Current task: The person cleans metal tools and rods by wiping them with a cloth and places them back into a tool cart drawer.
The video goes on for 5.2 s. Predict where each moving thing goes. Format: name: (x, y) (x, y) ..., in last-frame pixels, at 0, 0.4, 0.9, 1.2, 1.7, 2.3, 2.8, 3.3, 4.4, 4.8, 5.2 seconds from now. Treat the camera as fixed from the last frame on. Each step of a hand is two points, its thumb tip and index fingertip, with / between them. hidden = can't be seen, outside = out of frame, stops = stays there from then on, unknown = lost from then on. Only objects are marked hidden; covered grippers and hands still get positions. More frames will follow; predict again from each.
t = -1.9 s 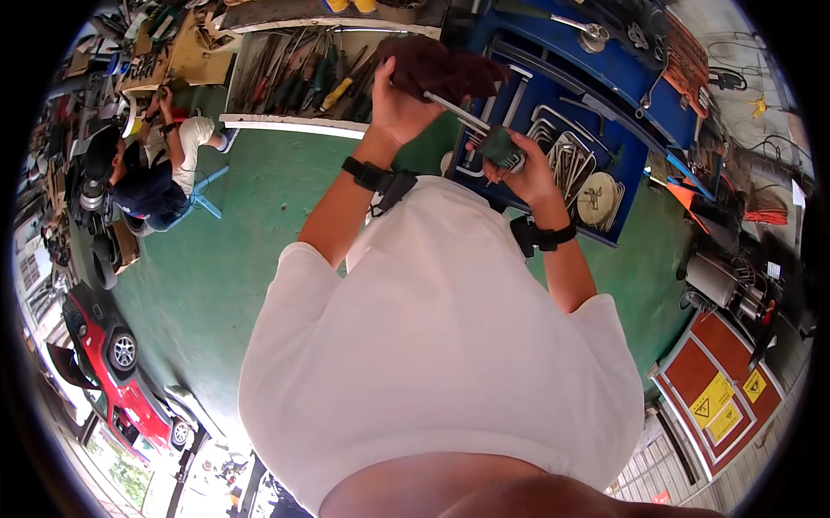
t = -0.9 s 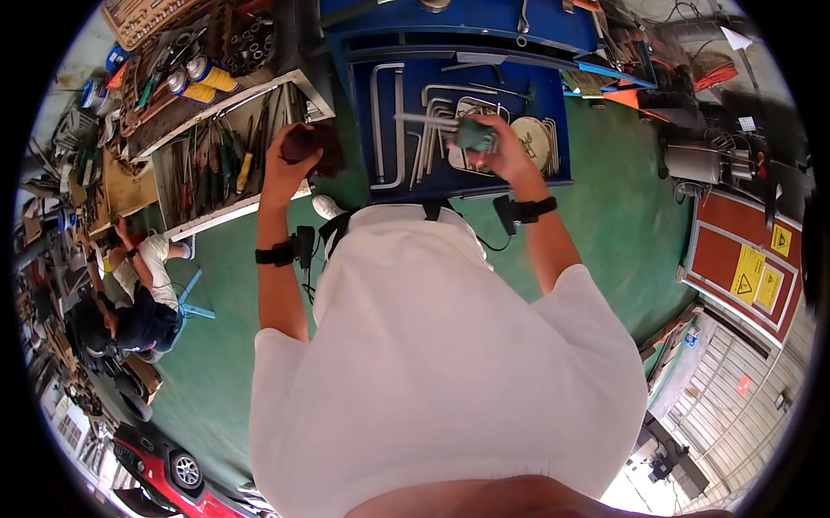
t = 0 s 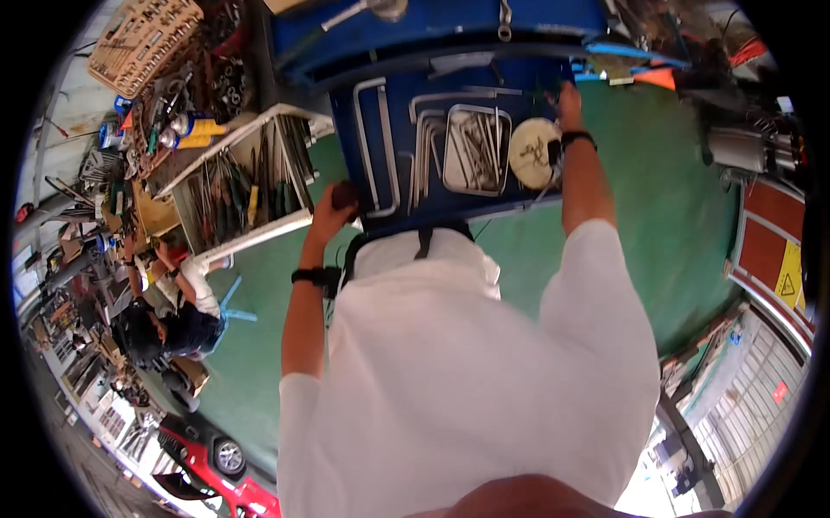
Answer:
dark maroon cloth: (345, 197) (347, 196) (348, 193) (348, 175) (353, 200) (354, 198) (354, 198) (368, 168) (338, 190) (348, 190) (348, 188)
large silver hex key: (419, 149) (419, 149) (419, 149) (419, 149) (419, 149) (419, 149) (419, 149) (419, 149) (419, 149) (419, 149) (418, 132)
left hand: (356, 205)/(345, 187) (357, 201)/(347, 186) (356, 202)/(346, 181) (354, 187)/(347, 161) (347, 215)/(361, 193) (350, 212)/(360, 189) (346, 211)/(360, 189) (371, 178)/(367, 155) (344, 198)/(333, 175) (350, 205)/(347, 179) (354, 207)/(348, 181)
right hand: (560, 82)/(551, 80) (557, 88)/(565, 85) (562, 105)/(564, 96) (546, 140)/(541, 133) (485, 178)/(490, 166) (496, 131)/(504, 122) (485, 132)/(481, 127) (495, 183)/(502, 181) (413, 198)/(417, 190) (409, 176)/(417, 158) (412, 136)/(429, 138)

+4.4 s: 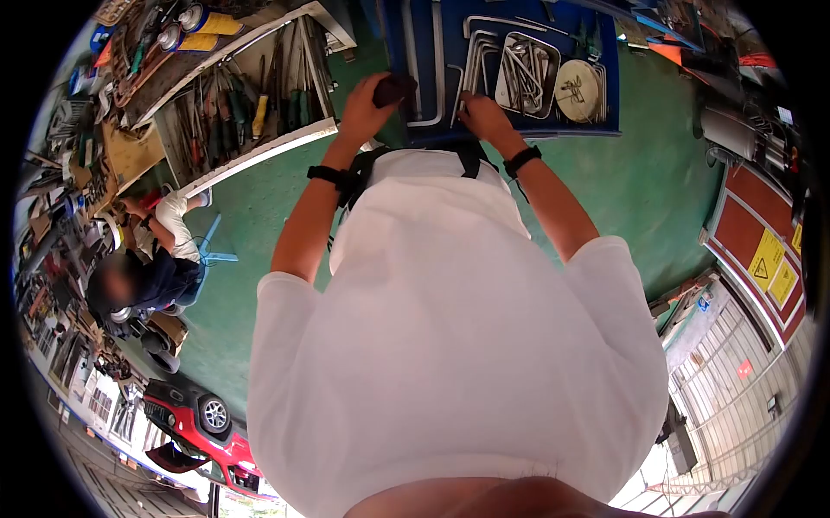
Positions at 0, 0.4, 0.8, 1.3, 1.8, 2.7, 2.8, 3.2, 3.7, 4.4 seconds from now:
dark maroon cloth: (393, 91) (400, 93) (400, 92) (399, 93) (339, 79) (305, 123) (306, 125) (275, 145) (241, 133) (385, 101)
large silver hex key: (471, 66) (471, 66) (474, 48) (477, 56) (466, 54) (331, 110) (334, 109) (347, 110) (297, 115) (327, 78)
left hand: (400, 99)/(389, 74) (398, 111)/(403, 81) (403, 112)/(402, 84) (403, 113)/(402, 84) (341, 89)/(334, 60) (320, 142)/(293, 98) (327, 141)/(294, 95) (299, 158)/(262, 115) (216, 148)/(212, 110) (395, 125)/(334, 78)
right hand: (462, 111)/(466, 104) (457, 89)/(467, 74) (460, 52)/(477, 57) (464, 58)/(490, 41) (469, 54)/(473, 32) (357, 110)/(343, 93) (355, 113)/(343, 94) (382, 106)/(404, 99) (354, 116)/(368, 114) (396, 131)/(407, 130)

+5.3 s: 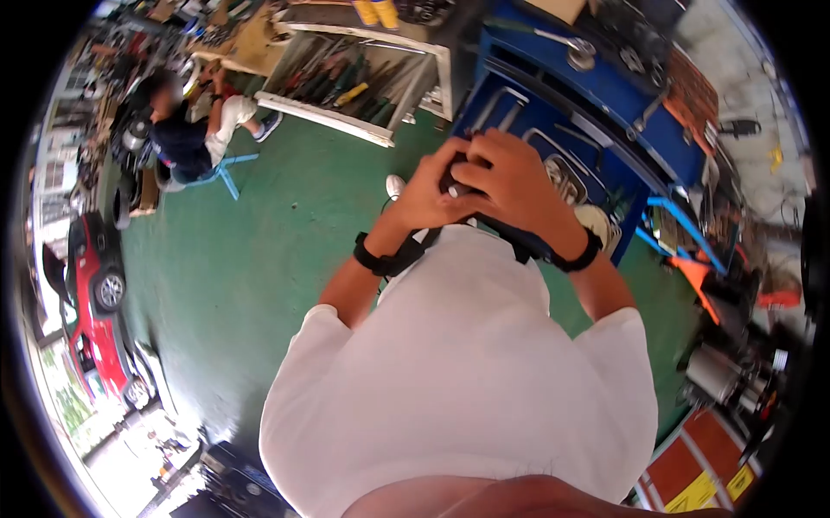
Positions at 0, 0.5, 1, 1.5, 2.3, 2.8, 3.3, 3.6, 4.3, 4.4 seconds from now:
dark maroon cloth: (455, 175) (402, 171) (420, 203) (442, 180) (429, 208) (422, 224) (424, 207) (400, 204) (446, 180) (442, 184)
large silver hex key: (454, 192) (433, 186) (448, 205) (378, 211) (423, 215) (454, 218) (460, 205) (452, 203) (465, 183) (468, 179)
left hand: (484, 200)/(478, 157) (414, 198)/(408, 166) (424, 233)/(429, 185) (458, 220)/(452, 189) (456, 226)/(452, 199) (432, 242)/(432, 210) (432, 226)/(430, 190) (405, 221)/(401, 189) (448, 202)/(457, 150) (438, 207)/(443, 160)
right hand: (452, 204)/(470, 183) (442, 206)/(461, 191) (447, 173)/(483, 188) (436, 188)/(464, 202) (419, 205)/(446, 214) (460, 163)/(488, 187) (467, 166)/(497, 196) (482, 161)/(511, 193) (451, 139)/(470, 169) (468, 138)/(489, 168)

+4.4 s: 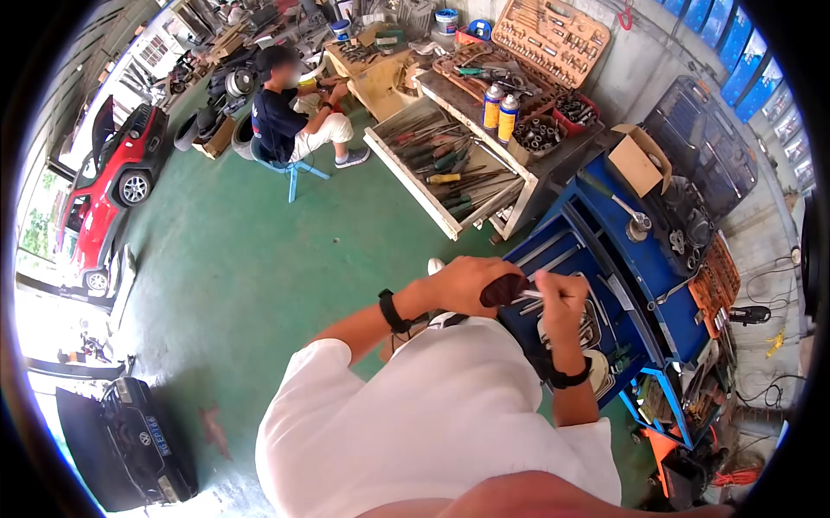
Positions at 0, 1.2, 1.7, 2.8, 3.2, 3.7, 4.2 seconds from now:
dark maroon cloth: (504, 290) (474, 274) (400, 316) (502, 456) (603, 417) (620, 370) (598, 315)
large silver hex key: (530, 294) (452, 246) (446, 338) (537, 436) (620, 430) (623, 390) (602, 347)
left hand: (492, 305)/(514, 273) (474, 284)/(462, 246) (392, 327)/(381, 291) (511, 456)/(501, 448) (604, 413)/(611, 395) (612, 358)/(616, 362) (600, 302)/(600, 297)
right hand: (545, 266)/(546, 292) (476, 291)/(492, 264) (459, 375)/(478, 375) (568, 441)/(573, 436) (637, 434)/(640, 433) (632, 410)/(631, 413) (599, 383)/(599, 390)

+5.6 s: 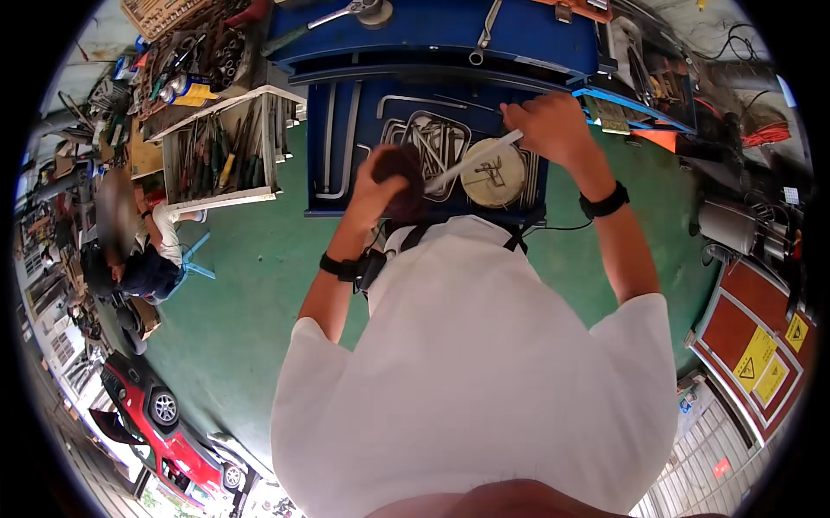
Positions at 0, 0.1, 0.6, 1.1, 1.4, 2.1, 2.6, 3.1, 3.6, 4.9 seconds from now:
dark maroon cloth: (401, 179) (393, 167) (432, 145) (455, 181) (440, 177) (342, 177) (366, 132) (376, 145) (391, 168) (384, 139)
large silver hex key: (472, 159) (468, 153) (425, 107) (458, 200) (464, 206) (514, 144) (490, 131) (458, 106) (431, 108) (429, 119)
left hand: (408, 188)/(412, 165) (391, 162)/(389, 143) (443, 157)/(414, 114) (451, 192)/(462, 164) (437, 188)/(444, 164) (357, 176)/(339, 141) (373, 109)/(365, 107) (389, 126)/(379, 125) (406, 148)/(388, 152) (373, 118)/(368, 121)
right hand: (503, 119)/(524, 128) (506, 116)/(526, 128) (426, 169)/(422, 150) (488, 183)/(485, 163) (515, 163)/(527, 171) (555, 130)/(558, 131) (516, 121)/(520, 127) (494, 102)/(499, 107) (465, 104)/(470, 106) (462, 119)/(476, 118)

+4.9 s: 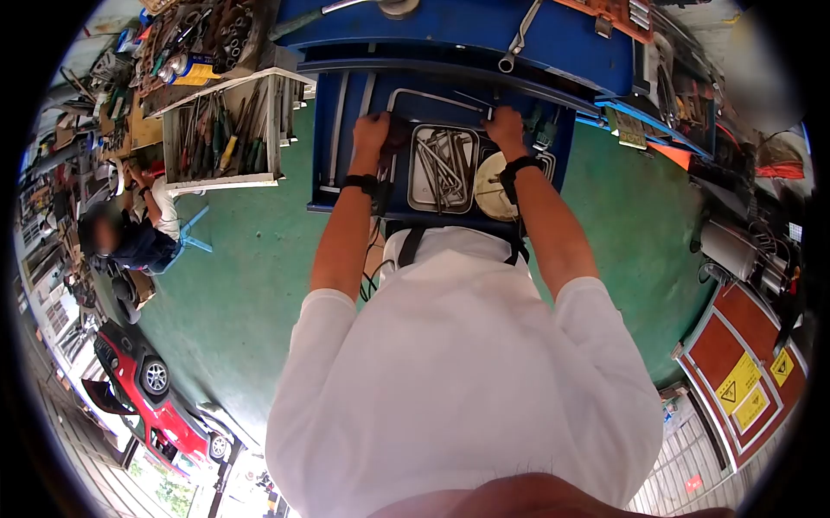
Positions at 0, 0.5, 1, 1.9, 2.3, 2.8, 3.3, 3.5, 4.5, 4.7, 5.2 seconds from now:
dark maroon cloth: (396, 135) (398, 135) (397, 135) (395, 137) (389, 140) (450, 169) (546, 191) (543, 194) (545, 193) (547, 193) (518, 191)
large silver hex key: (447, 123) (444, 123) (439, 121) (440, 122) (427, 125) stops
left hand: (386, 112)/(381, 114) (386, 112)/(385, 112) (383, 114)/(382, 111) (380, 119)/(385, 112) (371, 122)/(371, 115) (432, 149)/(442, 141) (445, 211)/(445, 191) (446, 206)/(443, 190) (394, 235)/(393, 226) (399, 232)/(399, 222) (398, 231)/(402, 202)
right hand: (480, 121)/(494, 121) (475, 107)/(490, 118) (479, 105)/(493, 114) (480, 112)/(490, 114) (489, 107)/(491, 104) (441, 194)/(447, 153) (542, 198)/(554, 179) (540, 204)/(554, 183) (540, 206)/(554, 184) (541, 205)/(554, 183) (529, 196)/(525, 174)

